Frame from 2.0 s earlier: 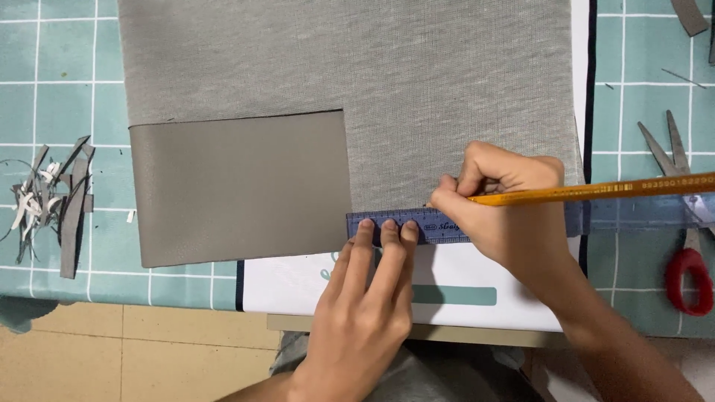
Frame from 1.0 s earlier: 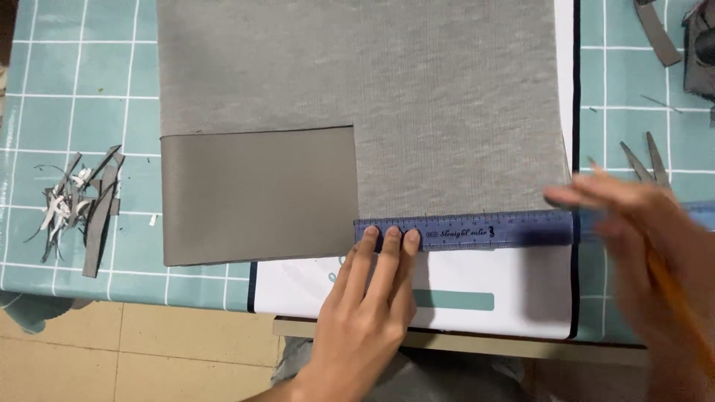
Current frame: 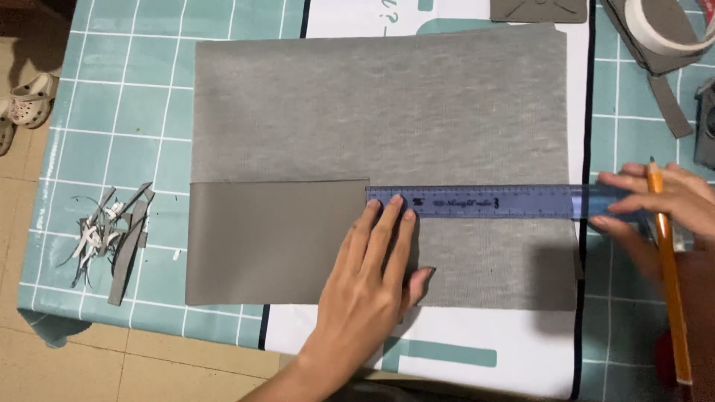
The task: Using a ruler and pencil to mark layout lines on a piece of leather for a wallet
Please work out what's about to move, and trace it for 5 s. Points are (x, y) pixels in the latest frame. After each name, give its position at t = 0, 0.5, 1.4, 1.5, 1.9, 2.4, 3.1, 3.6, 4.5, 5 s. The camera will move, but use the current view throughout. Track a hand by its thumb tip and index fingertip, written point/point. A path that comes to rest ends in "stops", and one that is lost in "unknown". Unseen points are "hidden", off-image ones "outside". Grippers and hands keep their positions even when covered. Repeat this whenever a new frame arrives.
yellow pencil: (668, 266) (662, 269) (652, 264) (651, 265) (650, 265) (653, 270) (653, 271) stops
left hand: (430, 263)/(411, 216) (425, 258)/(408, 206) (420, 265)/(400, 213) (411, 262)/(397, 225) (399, 268)/(391, 227) (399, 269)/(379, 274) (400, 269)/(374, 278) stops
right hand: (598, 228)/(606, 195) (597, 227)/(611, 209) (587, 218)/(601, 200) (585, 219)/(601, 199) (587, 216)/(601, 204) (582, 228)/(604, 205) (581, 232)/(603, 205) (594, 240)/(600, 206) (624, 233)/(595, 220) (586, 238)/(602, 206)

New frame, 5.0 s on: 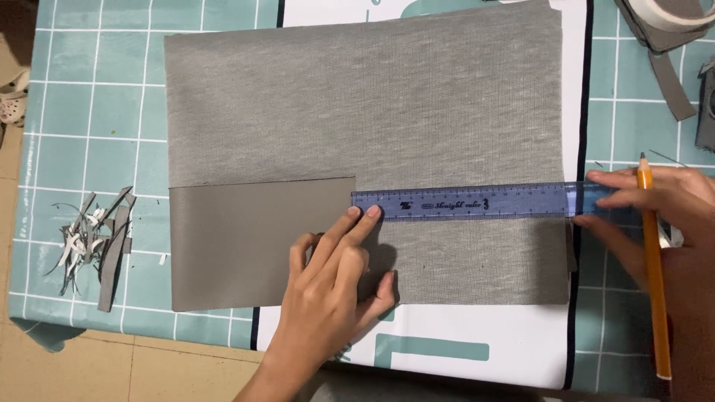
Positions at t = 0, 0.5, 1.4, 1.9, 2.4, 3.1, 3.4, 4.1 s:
blue transparent ruler: (530, 200) (531, 199) (540, 204) (541, 207) (543, 207) (531, 206) stops
yellow pencil: (654, 266) (652, 266) (658, 286) (626, 279) outside (634, 184) stops
left hand: (388, 268)/(361, 282) (440, 312)/(406, 218) (440, 320)/(405, 219) (388, 271)/(402, 218) (422, 272)/(421, 215) (414, 269)/(420, 212) (413, 268)/(422, 213) (397, 264)/(405, 211)
right hand: (581, 229)/(597, 196) (574, 225)/(599, 196) (584, 232)/(602, 197) (570, 219)/(577, 209) (669, 170)/(599, 143) (500, 150)/(536, 185) (504, 153)/(538, 188) (507, 152)/(540, 187)

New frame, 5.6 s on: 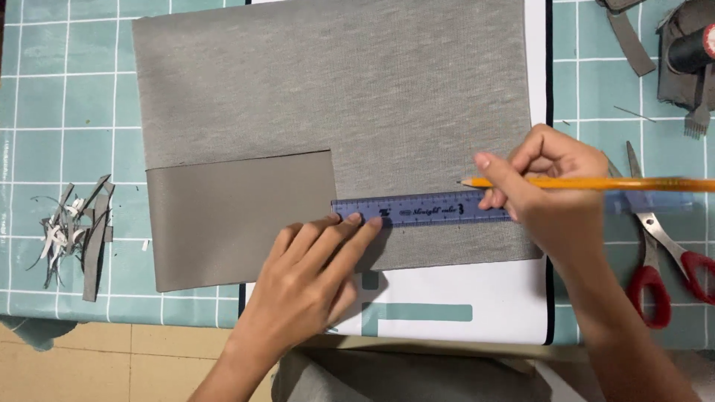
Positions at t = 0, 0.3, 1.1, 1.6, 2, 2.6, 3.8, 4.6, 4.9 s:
blue transparent ruler: (498, 204) (499, 208) (501, 210) (501, 210) (501, 211) (502, 211) (511, 210) stops
yellow pencil: (598, 183) (596, 195) (595, 196) (595, 201) (596, 200) (599, 202) (603, 295) (592, 299) (593, 297)
left hand: (348, 263)/(372, 223) (364, 273)/(378, 226) (368, 279)/(379, 233) (368, 279)/(378, 233) (369, 280)/(378, 232) (374, 284)/(378, 234) (371, 266)/(366, 244) (383, 312)/(399, 267) (385, 318)/(399, 268)
right hand: (477, 156)/(507, 190) (477, 161)/(506, 190) (476, 161)/(505, 190) (476, 164)/(506, 193) (477, 163)/(506, 193) (478, 165)/(507, 195) (531, 248)/(555, 216) (526, 256)/(559, 221) (526, 253)/(560, 220)

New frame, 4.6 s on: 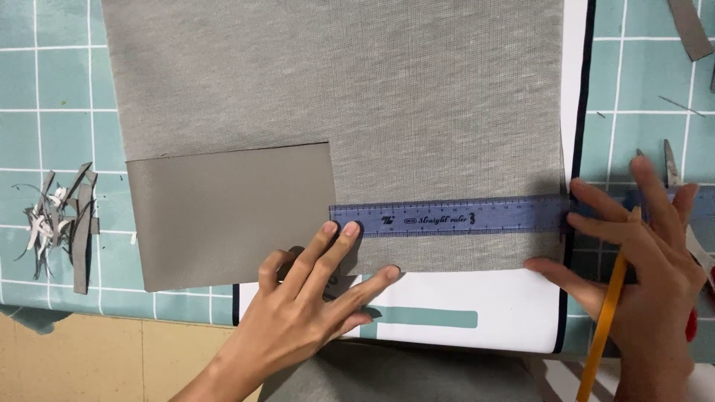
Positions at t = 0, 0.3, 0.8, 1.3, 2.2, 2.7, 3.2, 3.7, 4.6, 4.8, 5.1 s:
yellow pencil: (607, 313) (608, 310) (607, 309) (609, 309) (603, 314) (609, 316) (600, 311) (603, 304) (598, 296) stops
left hand: (377, 316)/(395, 272) (379, 323)/(395, 272) (378, 323)/(394, 273) (380, 323)/(395, 274) (433, 361)/(399, 232) (442, 343)/(398, 228) (447, 351)/(400, 233) (443, 342)/(402, 234) (443, 341)/(402, 234) (443, 341)/(403, 234) (438, 335)/(402, 234)
right hand: (536, 259)/(577, 224) (536, 256)/(578, 223) (533, 257)/(577, 220) (536, 255)/(579, 222) (536, 259)/(578, 221) (549, 253)/(581, 214) (574, 227)/(582, 221) (573, 226)/(585, 218) (574, 223)/(588, 210) stops

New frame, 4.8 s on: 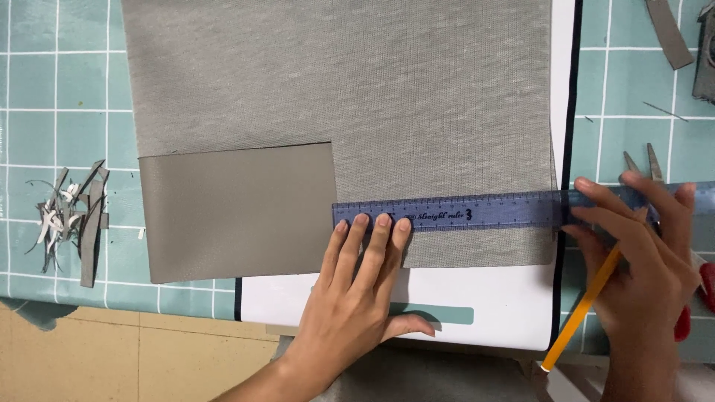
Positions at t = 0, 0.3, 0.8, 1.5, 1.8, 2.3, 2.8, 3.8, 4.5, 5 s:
blue transparent ruler: (522, 209) (522, 208) (522, 207) (521, 209) (521, 208) (522, 208) (520, 207) (513, 208) (535, 205) (535, 204)
yellow pencil: (593, 290) (592, 290) (591, 289) (590, 289) (589, 289) (589, 290) (564, 302) (632, 232) (562, 172) (561, 175)
left hand: (443, 334)/(405, 228) (438, 328)/(403, 227) (426, 325)/(390, 232) (431, 321)/(410, 240) (427, 345)/(439, 262) (429, 352)/(437, 258) (323, 258)/(378, 202) (446, 302)/(420, 220) stops
right hand: (570, 221)/(582, 208) (570, 222)/(582, 208) (568, 220)/(582, 208) (570, 220)/(581, 207) (570, 220)/(580, 207) (571, 222)/(581, 210) (566, 220)/(541, 209) (527, 177)/(542, 163) (417, 166)/(451, 196) (416, 168)/(450, 197)

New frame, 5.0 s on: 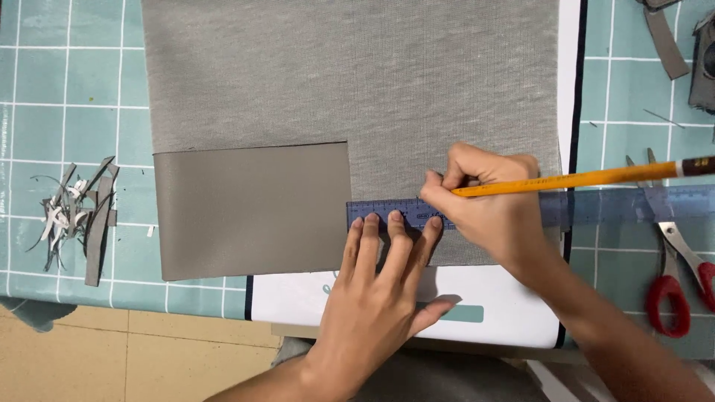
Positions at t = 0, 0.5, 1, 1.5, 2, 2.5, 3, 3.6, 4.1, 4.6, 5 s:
blue transparent ruler: (545, 209) (547, 211) (518, 210) (524, 209) (529, 209) (531, 208) (534, 209) (526, 209) stops
yellow pencil: (572, 181) (576, 176) (612, 189) (610, 192) (582, 204) (595, 199) (605, 199) (619, 192) stops
right hand: (430, 173)/(464, 201) (430, 171)/(460, 192) (490, 164)/(522, 196) (493, 171)/(523, 205) (442, 185)/(476, 211) (463, 174)/(497, 206) (477, 176)/(512, 207) (504, 170)/(531, 203) stops

